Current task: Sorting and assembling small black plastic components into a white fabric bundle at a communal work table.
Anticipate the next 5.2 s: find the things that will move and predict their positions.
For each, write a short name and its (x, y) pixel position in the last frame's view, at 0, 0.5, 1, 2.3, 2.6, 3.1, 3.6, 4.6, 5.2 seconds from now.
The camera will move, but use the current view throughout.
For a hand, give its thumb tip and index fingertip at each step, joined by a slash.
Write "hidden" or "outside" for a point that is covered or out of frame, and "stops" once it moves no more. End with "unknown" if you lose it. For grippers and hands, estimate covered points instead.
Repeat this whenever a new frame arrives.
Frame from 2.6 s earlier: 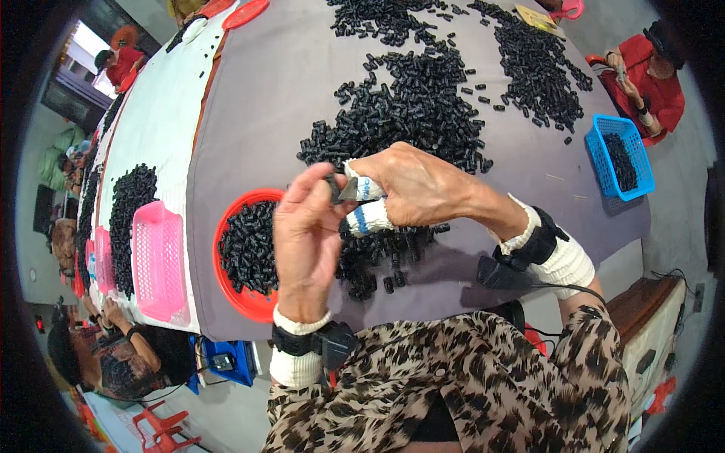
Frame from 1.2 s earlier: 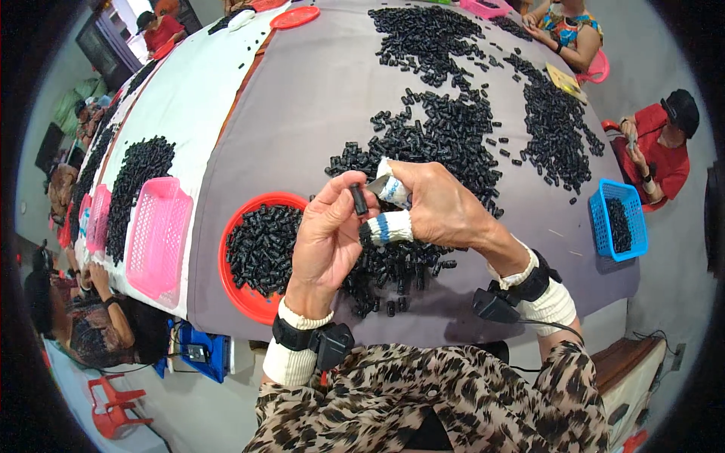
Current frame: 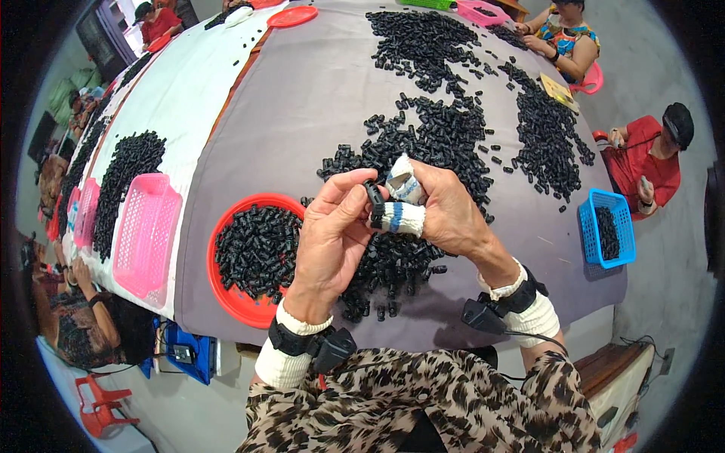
small metal trimming blade: (399, 180) (403, 187) (395, 193) (389, 201) (390, 205) (391, 208) (392, 205) (389, 209) (393, 217)
small black plastic cylinder: (374, 195) (382, 196) (384, 206) (384, 215) (385, 219) (386, 222) (384, 220) (387, 221) (391, 229)
left hand: (353, 186)/(368, 171) (364, 187)/(376, 173) (367, 192)/(382, 182) (370, 197)/(384, 187) (373, 201)/(385, 191) (374, 205)/(388, 190) (368, 206)/(385, 190) (373, 204)/(389, 192) (378, 210)/(392, 200)
right hand: (376, 211)/(388, 194) (387, 216)/(394, 203) (382, 232)/(400, 209) (379, 236)/(392, 214) (384, 236)/(396, 216) (388, 237)/(396, 217) (387, 240)/(393, 213) (393, 235)/(395, 214) (394, 243)/(404, 224)

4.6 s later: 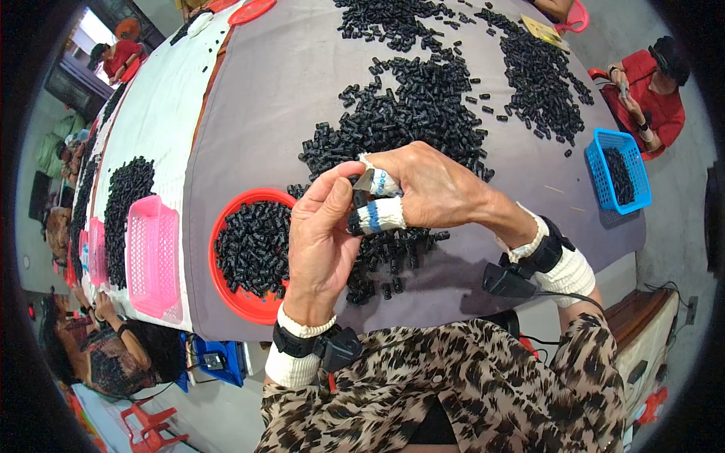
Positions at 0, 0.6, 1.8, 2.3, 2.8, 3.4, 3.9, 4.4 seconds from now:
small metal trimming blade: (364, 181) (369, 189) (372, 180) (367, 186) (374, 193) (374, 184) (373, 191) (373, 184)
left hand: (337, 180)/(355, 164) (346, 186)/(362, 171) (343, 182)/(362, 166) (343, 182)/(359, 168) (349, 184)/(362, 168) stops
right hand: (372, 209)/(372, 186) (374, 217)/(384, 194) (369, 222)/(382, 194) (369, 218)/(385, 196) (382, 216)/(386, 200) (371, 228)/(388, 199) (379, 215)/(390, 196) (371, 222)/(387, 196)

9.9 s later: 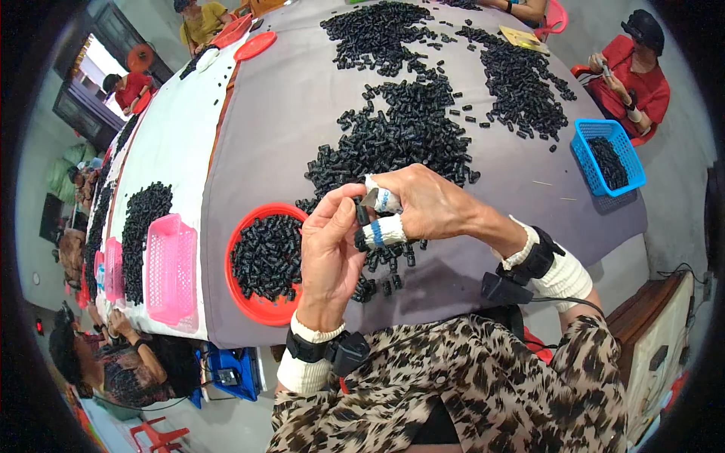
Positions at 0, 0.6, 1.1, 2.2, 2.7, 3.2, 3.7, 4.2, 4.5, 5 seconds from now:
small metal trimming blade: (369, 198) (362, 213) (409, 167) (347, 166) (341, 161) (347, 160) (337, 171) (338, 179) (346, 186) (350, 179)
small black plastic cylinder: (361, 213) (335, 212) hidden hidden hidden hidden hidden hidden hidden hidden
small black plastic cylinder: hidden hidden hidden (329, 189) (323, 183) (325, 181) (333, 189) (334, 193) (339, 191) (347, 195)
left hand: (344, 201)/(358, 188) (321, 201)/(332, 189) (345, 221)/(342, 212) (313, 182)/(319, 169) (316, 180)/(317, 165) (307, 179)/(317, 160) (314, 180)/(326, 164) (320, 183)/(330, 169) (323, 182)/(333, 169) (331, 184)/(341, 171)
right hand: (366, 238)/(379, 210) (360, 233)/(378, 219) (413, 177)/(419, 181) (337, 196)/(348, 179) (331, 192)/(339, 172) (332, 187)/(347, 170) (335, 210)/(350, 180) (334, 213)/(352, 190) (340, 212)/(352, 192) (356, 216)/(358, 189)

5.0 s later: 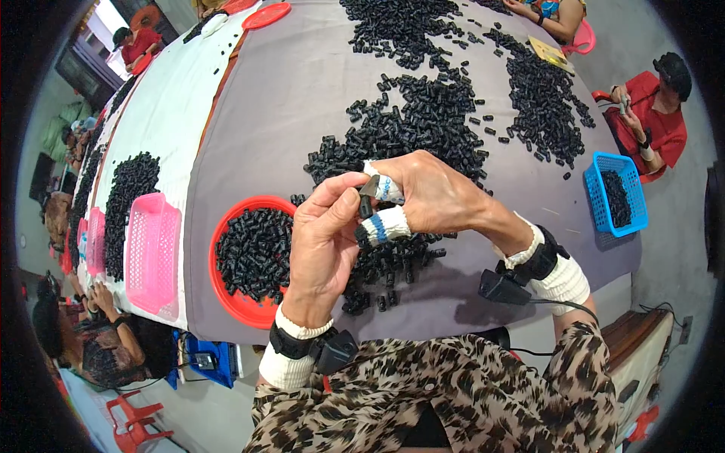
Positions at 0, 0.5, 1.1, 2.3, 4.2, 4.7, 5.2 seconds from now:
small metal trimming blade: (369, 186) (370, 191) (374, 188) (383, 177) (380, 186) stops
right hand: (371, 229)/(375, 198) (373, 226)/(377, 199) (370, 226)/(388, 198) (373, 212)/(389, 193) (377, 219)/(390, 197) (374, 223)/(389, 195) (377, 222)/(385, 199)

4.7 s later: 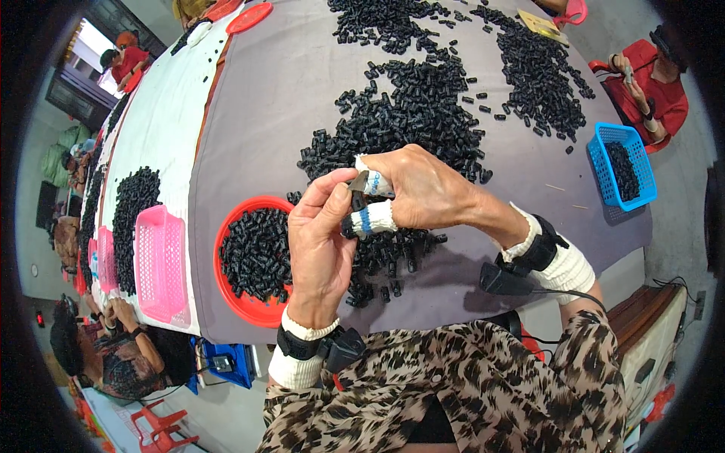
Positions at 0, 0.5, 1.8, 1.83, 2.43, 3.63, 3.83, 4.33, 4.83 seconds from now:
small metal trimming blade: (359, 181) (359, 184) (366, 174) (367, 175) (346, 193) (406, 166) (407, 173) stops
small black plastic cylinder: (357, 199) (358, 200) (345, 194) (345, 195) (329, 202) hidden hidden hidden hidden
left hand: (337, 188)/(347, 170) (340, 189)/(349, 171) (331, 193)/(340, 169) (330, 195)/(339, 169) (311, 202)/(324, 177) (369, 214)/(360, 197) (372, 206)/(368, 195) (386, 215)/(381, 203) (373, 202)/(371, 190)
right hand: (359, 221)/(373, 189) (361, 219)/(370, 194) (357, 213)/(373, 181) (358, 214)/(374, 181) (345, 229)/(363, 197) (422, 177)/(424, 175) (421, 188)/(424, 182) (420, 190)/(421, 185) (414, 190)/(420, 187)

